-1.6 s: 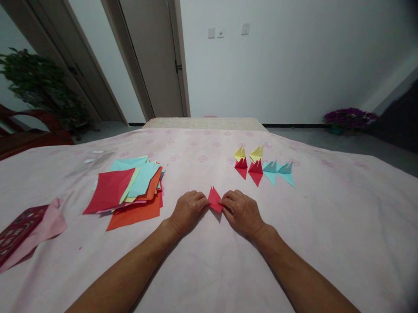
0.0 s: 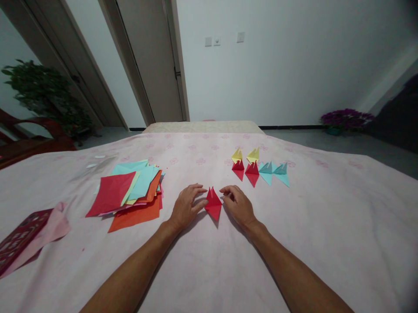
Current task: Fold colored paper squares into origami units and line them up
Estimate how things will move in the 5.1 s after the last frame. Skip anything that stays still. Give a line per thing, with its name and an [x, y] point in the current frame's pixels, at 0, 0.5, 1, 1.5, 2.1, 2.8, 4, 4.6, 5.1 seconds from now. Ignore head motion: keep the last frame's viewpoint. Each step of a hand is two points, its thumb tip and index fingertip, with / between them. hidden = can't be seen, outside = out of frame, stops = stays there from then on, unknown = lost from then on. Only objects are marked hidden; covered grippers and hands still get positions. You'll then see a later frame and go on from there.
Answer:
left hand: [205, 199]/[207, 192] [216, 218]/[213, 193] [207, 203]/[205, 199] [210, 206]/[207, 205] [210, 200]/[212, 199] [212, 199]/[217, 193] [211, 197]/[210, 195] [213, 196]/[214, 197] [210, 193]/[213, 196]
right hand: [225, 196]/[221, 193] [217, 210]/[216, 200] [219, 203]/[217, 196] [217, 201]/[216, 199] [214, 196]/[214, 195] [218, 193]/[218, 193] [216, 196]/[213, 191] [216, 194]/[215, 194] [211, 192]/[211, 192]

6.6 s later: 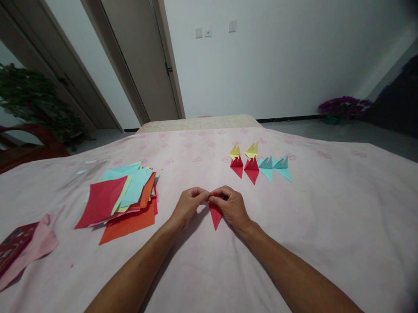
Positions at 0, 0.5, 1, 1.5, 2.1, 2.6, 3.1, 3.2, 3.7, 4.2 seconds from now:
left hand: [210, 193]/[209, 197] [210, 193]/[209, 198] [208, 189]/[210, 196] [209, 193]/[209, 199] [209, 194]/[209, 197] [210, 196]/[208, 195] [209, 194]/[208, 196] [209, 192]/[208, 196] [207, 192]/[206, 195] [209, 193]/[204, 190]

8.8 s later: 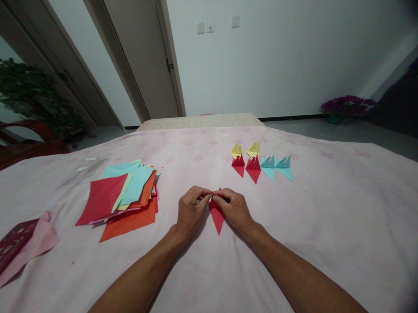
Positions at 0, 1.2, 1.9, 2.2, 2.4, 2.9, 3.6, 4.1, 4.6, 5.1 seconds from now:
red folded origami unit: [217, 213] [220, 217] [217, 213] [215, 211] [216, 209] [216, 208] [216, 210] [197, 208] [204, 203] [205, 204]
left hand: [210, 195]/[212, 197] [217, 201]/[212, 196] [213, 198]/[214, 200] [212, 197]/[212, 200] [211, 202]/[212, 196] [215, 214]/[213, 195] [210, 204]/[210, 203] [196, 203]/[195, 202] [192, 195]/[192, 190] [199, 200]/[197, 202]
right hand: [214, 196]/[209, 196] [218, 193]/[215, 195] [216, 195]/[214, 196] [216, 195]/[213, 197] [212, 202]/[214, 189] [214, 215]/[215, 188] [223, 205]/[219, 199] [216, 195]/[210, 189] [211, 200]/[212, 195] [213, 203]/[208, 195]

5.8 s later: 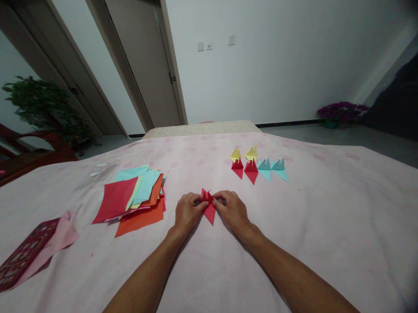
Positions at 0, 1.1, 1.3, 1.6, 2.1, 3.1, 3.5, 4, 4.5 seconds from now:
red folded origami unit: [209, 208] [211, 211] [211, 211] [212, 211] [211, 211] [211, 216] [207, 216] stops
left hand: [206, 202]/[205, 202] [211, 201]/[208, 207] [210, 202]/[208, 207] [210, 201]/[207, 208] [211, 202]/[208, 207] [210, 203]/[214, 203] [212, 204]/[216, 207] [214, 201]/[213, 205] [212, 198]/[213, 207]

